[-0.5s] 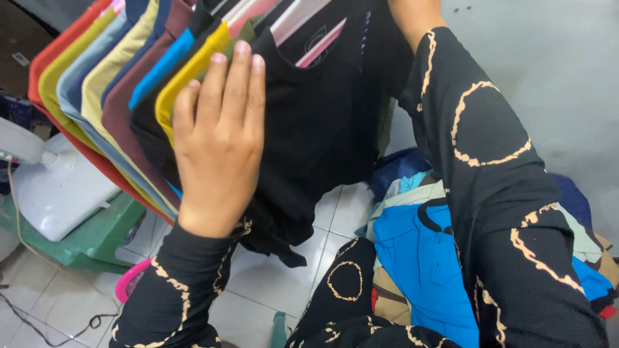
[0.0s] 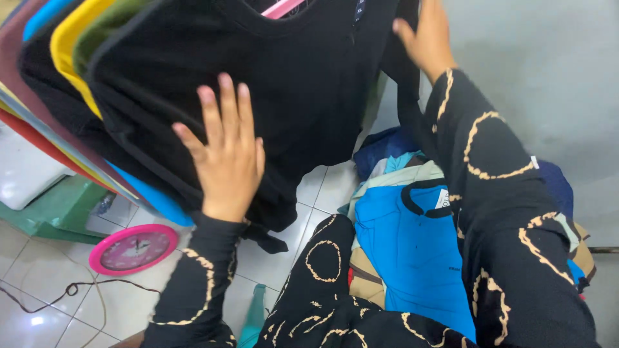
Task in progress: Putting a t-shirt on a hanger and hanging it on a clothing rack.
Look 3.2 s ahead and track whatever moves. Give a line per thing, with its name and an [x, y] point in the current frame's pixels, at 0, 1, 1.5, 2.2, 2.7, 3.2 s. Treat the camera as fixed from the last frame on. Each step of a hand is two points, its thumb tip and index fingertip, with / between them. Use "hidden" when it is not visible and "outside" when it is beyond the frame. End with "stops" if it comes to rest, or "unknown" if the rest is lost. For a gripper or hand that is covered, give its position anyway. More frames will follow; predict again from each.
black long-sleeved t-shirt on pink hanger: [261, 92] [240, 103] [260, 117] [272, 128] [279, 127] [272, 128]
olive green t-shirt on hanger: [97, 37] [97, 37] [134, 34] [176, 32] [185, 26] [166, 65]
mustard yellow t-shirt on hanger: [66, 46] [66, 46] [66, 46] [112, 96] [131, 89] [133, 91]
left hand: [255, 141]/[239, 94] [301, 188]/[288, 147] [189, 86]/[104, 7] [235, 105]/[171, 45] [247, 112]/[184, 42] [255, 146]/[178, 101]
right hand: [399, 33]/[417, 6] [403, 73]/[417, 22] outside [258, 14]/outside [245, 25]/[203, 8] [231, 44]/[152, 6]

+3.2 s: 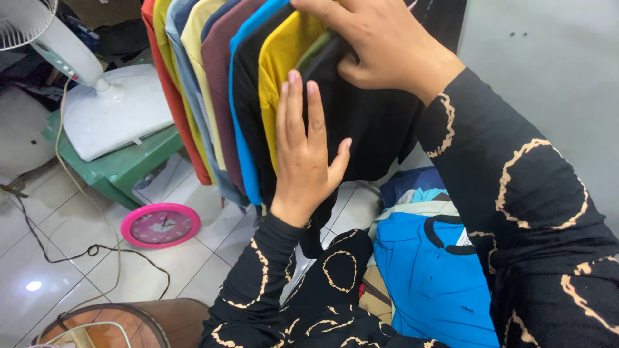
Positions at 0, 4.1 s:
olive green t-shirt on hanger: [311, 52] [326, 52]
mustard yellow t-shirt on hanger: [274, 68] [304, 60]
left hand: [345, 139]/[311, 83] [328, 108]/[275, 77]

